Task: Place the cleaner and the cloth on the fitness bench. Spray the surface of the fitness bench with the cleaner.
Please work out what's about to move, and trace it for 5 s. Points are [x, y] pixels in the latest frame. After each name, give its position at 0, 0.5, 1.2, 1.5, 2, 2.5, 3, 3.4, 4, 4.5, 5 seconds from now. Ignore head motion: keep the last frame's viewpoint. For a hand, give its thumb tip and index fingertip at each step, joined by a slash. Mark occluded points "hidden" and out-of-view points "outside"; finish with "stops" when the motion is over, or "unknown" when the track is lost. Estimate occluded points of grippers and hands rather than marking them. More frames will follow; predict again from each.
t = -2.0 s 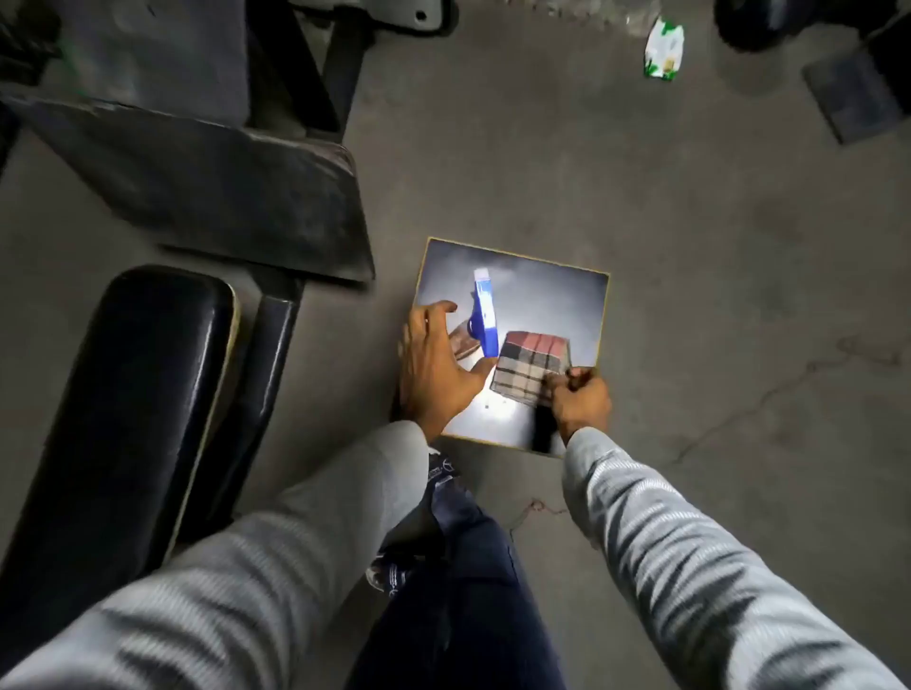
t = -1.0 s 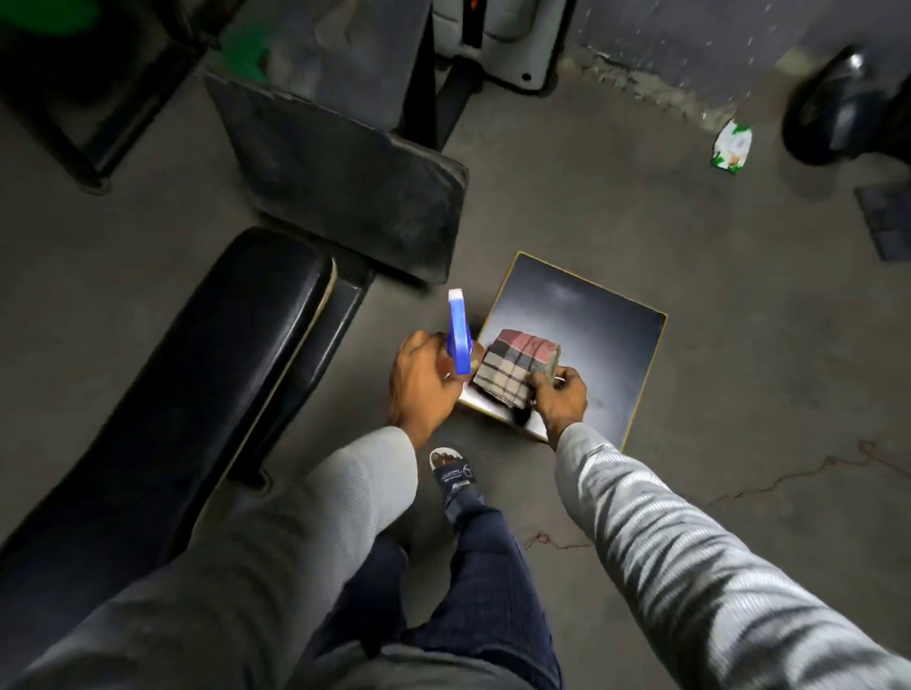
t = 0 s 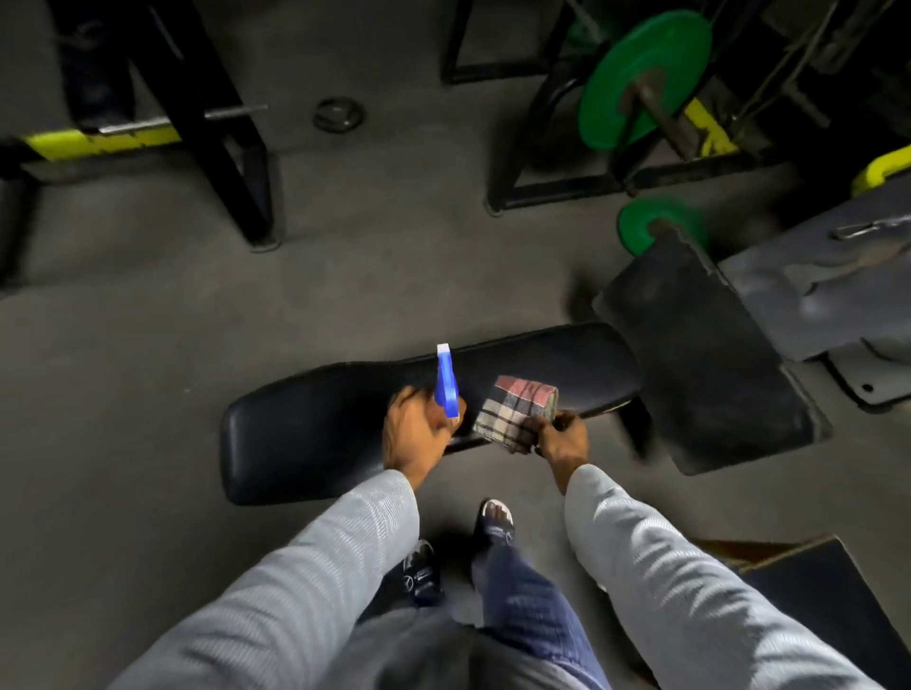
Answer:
orange spray bottle with blue nozzle: [447, 400] [429, 373] [437, 372] [433, 375] [380, 394] [337, 438] [356, 444] [391, 439] [437, 441] [410, 436] [368, 453]
folded plaid cloth: [515, 413] [482, 393] [481, 391] [488, 388] stops
left hand: [455, 419]/[440, 413] [437, 371]/[431, 379] [446, 378]/[437, 376] [445, 378]/[435, 377] [395, 396]/[383, 399] [318, 471]/[275, 455] [335, 473]/[288, 463] [352, 455]/[292, 450] [380, 453]/[342, 429] [421, 426]/[409, 424] [384, 429]/[368, 415]
right hand: [534, 423]/[541, 422] [504, 381]/[499, 381] [483, 393]/[491, 376] [445, 380]/[434, 358] [349, 382]/[350, 383] [294, 420]/[311, 431] [308, 432]/[323, 439] [353, 418]/[362, 427] [406, 409]/[414, 422] [381, 407]/[396, 400] [366, 454]/[365, 414]

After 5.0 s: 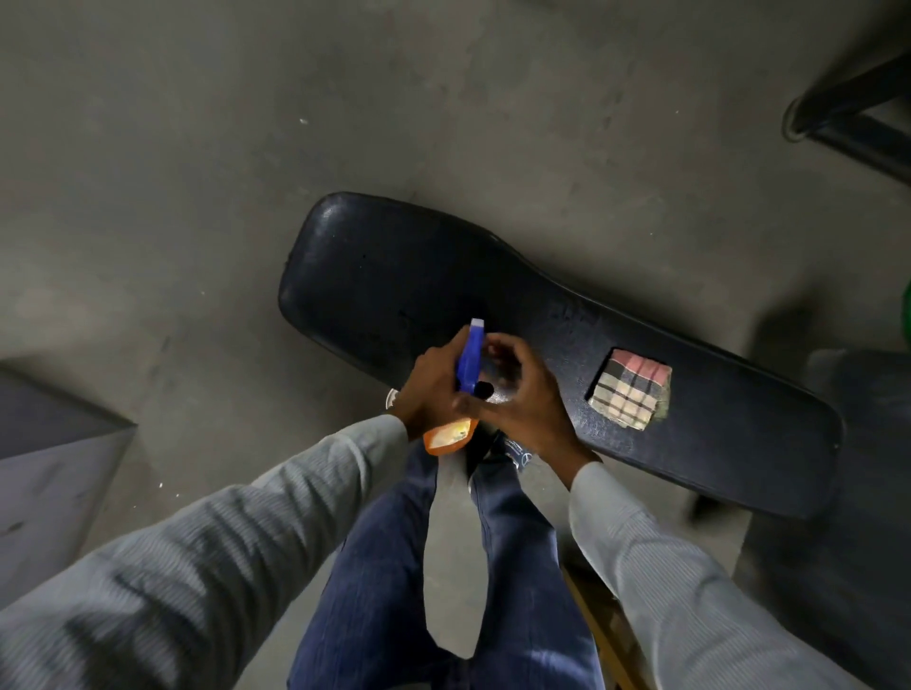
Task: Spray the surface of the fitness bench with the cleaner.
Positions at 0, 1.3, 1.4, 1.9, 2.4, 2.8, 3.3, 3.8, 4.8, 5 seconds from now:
orange spray bottle with blue nozzle: [457, 398] [426, 392] [411, 397] [372, 409] [331, 451] [317, 429] [379, 387] [446, 415] [533, 435] [538, 443]
left hand: [495, 387]/[486, 348] [494, 356]/[473, 375] [481, 359]/[453, 381] [429, 369]/[409, 384] [364, 362]/[352, 392] [318, 339]/[317, 372] [413, 360]/[398, 364] [480, 414]/[468, 411] [552, 434]/[541, 432] [560, 442]/[551, 447]
right hand: [455, 406]/[484, 345] [503, 404]/[564, 366] [499, 404]/[562, 366] [491, 402]/[563, 365] [490, 409]/[564, 366] [490, 412]/[565, 366] [498, 410]/[561, 364] [533, 432]/[560, 373] [565, 436]/[564, 381] [569, 432]/[564, 392]

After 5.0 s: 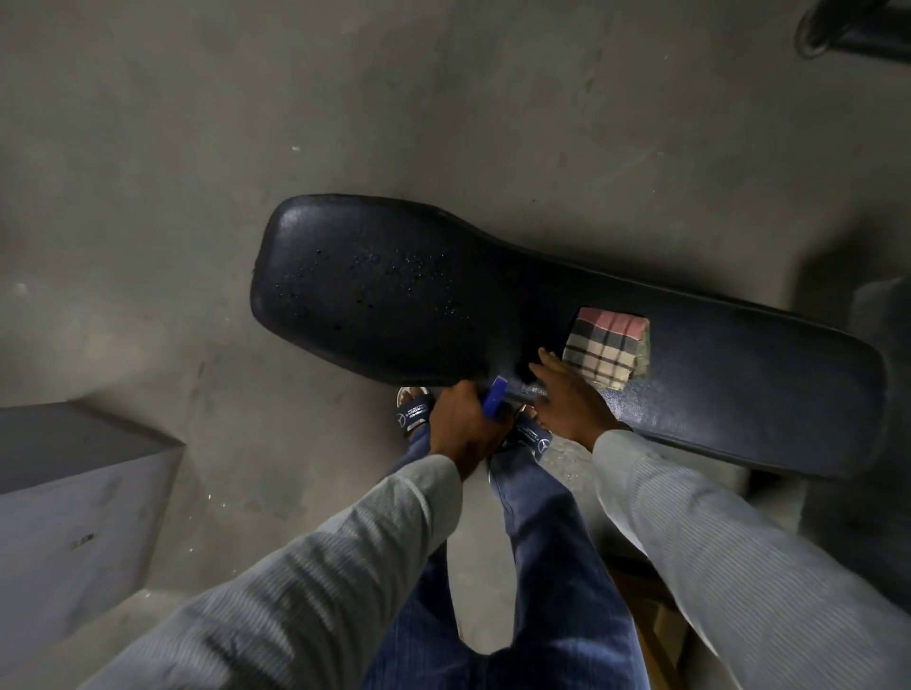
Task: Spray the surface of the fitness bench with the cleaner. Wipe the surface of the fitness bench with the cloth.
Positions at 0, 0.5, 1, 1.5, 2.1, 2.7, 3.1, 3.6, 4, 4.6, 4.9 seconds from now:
orange spray bottle with blue nozzle: [488, 408] [503, 405] [698, 373] [770, 380] [739, 416] [747, 414] stops
folded plaid cloth: [606, 347] [606, 347] [606, 347] [617, 341] [614, 347] [612, 347] [606, 346] [531, 347] [539, 308] [579, 329] [490, 308]
left hand: [513, 405]/[501, 411] [544, 356]/[513, 331] [752, 457]/[727, 390] [673, 395]/[657, 367] [637, 397]/[643, 368] [628, 412]/[627, 377] [538, 398]/[534, 356] [447, 361]/[428, 320] [440, 334]/[423, 296] stops
right hand: [538, 399]/[532, 358] [509, 448]/[519, 404] [695, 412]/[713, 386] [768, 408]/[783, 406] [719, 407]/[739, 421] [640, 448]/[654, 458] [593, 368]/[614, 344] [491, 350]/[516, 315] [503, 310]/[517, 273] [544, 321]/[573, 289] [459, 313]/[462, 273]

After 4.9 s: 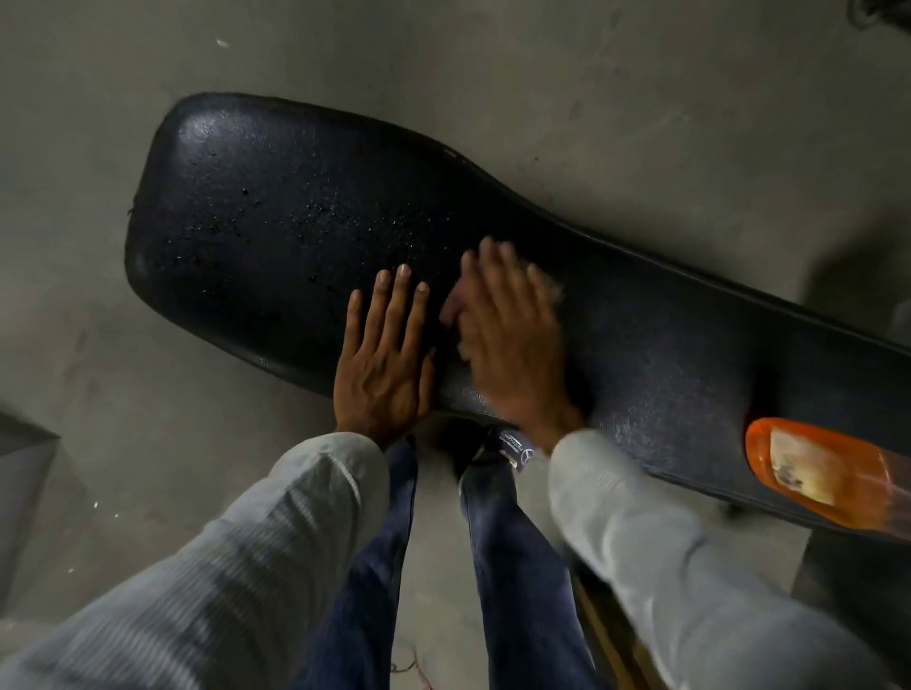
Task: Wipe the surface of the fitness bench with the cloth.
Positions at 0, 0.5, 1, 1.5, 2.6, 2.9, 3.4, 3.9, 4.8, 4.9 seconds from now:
folded plaid cloth: [498, 300] [501, 313] [519, 267] [494, 283] [488, 322] [426, 251] [378, 192] [359, 175] [292, 244] [270, 182]
left hand: [430, 340]/[413, 284] [430, 342]/[413, 284] [430, 343]/[413, 283] [431, 342]/[413, 284] [530, 369]/[531, 304] [478, 283]/[457, 217] [427, 198]/[392, 142] [415, 175]/[388, 129] [343, 269]/[326, 206] [317, 174]/[287, 125]
right hand: [467, 311]/[477, 251] [468, 332]/[468, 269] [485, 275]/[497, 214] [462, 295]/[466, 234] [573, 316]/[590, 267] [573, 313]/[593, 267] [573, 311]/[592, 266] [573, 312]/[591, 267] [478, 266]/[496, 216] [478, 266]/[495, 216]

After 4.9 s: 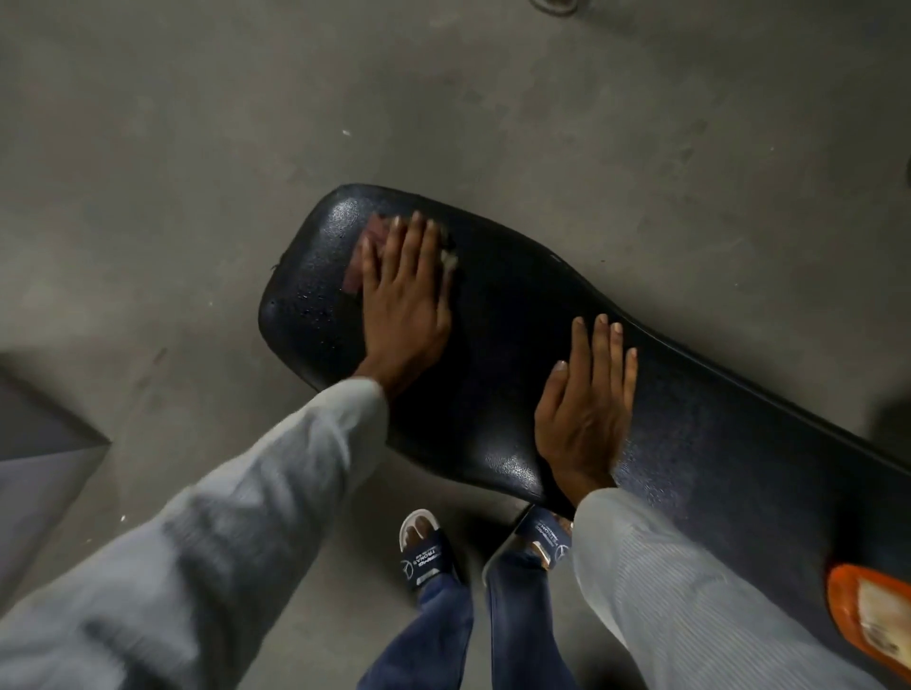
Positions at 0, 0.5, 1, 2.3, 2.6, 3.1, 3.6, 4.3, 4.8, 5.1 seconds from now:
folded plaid cloth: [399, 260] [374, 267] [402, 300] [328, 307] [436, 369] [370, 320] [344, 234] [394, 235] [413, 238] [348, 229]
left hand: [446, 263]/[428, 220] [421, 276]/[404, 230] [449, 319]/[436, 269] [375, 298]/[334, 261] [488, 395]/[469, 340] [417, 333]/[386, 285] [330, 335]/[276, 324] stops
right hand: [570, 360]/[592, 319] [571, 360]/[594, 319] [570, 361]/[592, 317] [566, 359]/[590, 317] [565, 362]/[587, 319] [434, 296]/[433, 255] [333, 234]/[317, 192] [374, 251]/[379, 199] [394, 255]/[395, 201] [328, 246]/[319, 198]

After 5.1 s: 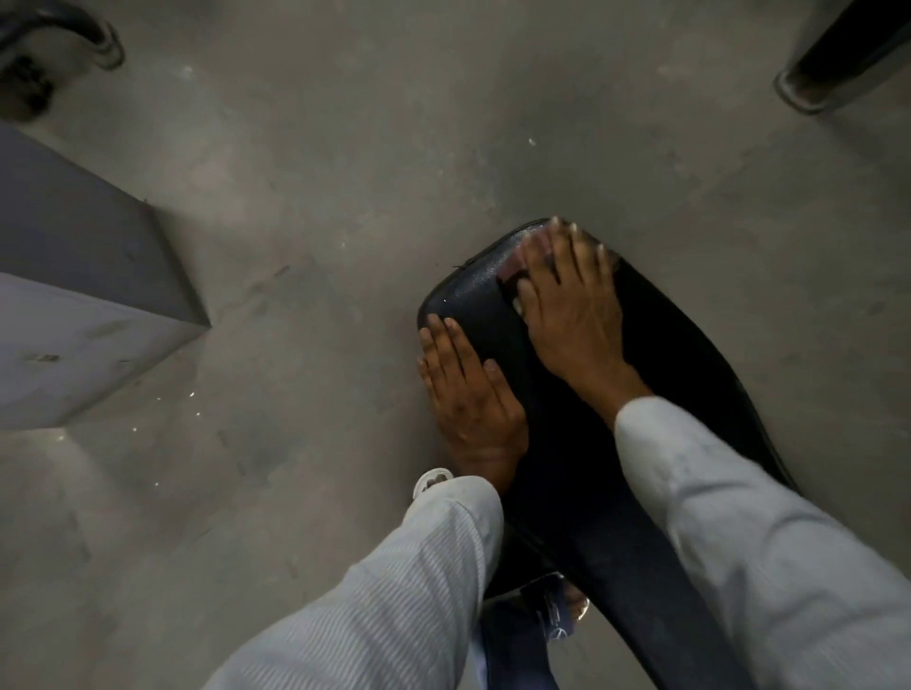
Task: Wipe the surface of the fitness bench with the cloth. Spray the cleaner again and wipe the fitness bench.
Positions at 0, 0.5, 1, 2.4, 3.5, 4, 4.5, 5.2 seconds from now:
folded plaid cloth: [551, 269] [479, 273] [532, 295] [785, 533] [858, 646] [876, 667] outside outside
left hand: [479, 362]/[441, 327] [456, 371]/[417, 345] [456, 369]/[415, 342] [670, 437]/[693, 382] [749, 545]/[783, 497] [751, 544]/[779, 496] [830, 620]/[812, 577] outside
right hand: [526, 278]/[537, 228] [461, 280]/[458, 246] [506, 318]/[510, 262] [695, 507]/[747, 472] [751, 589]/[811, 562] [758, 599]/[817, 574] outside/[806, 684] outside

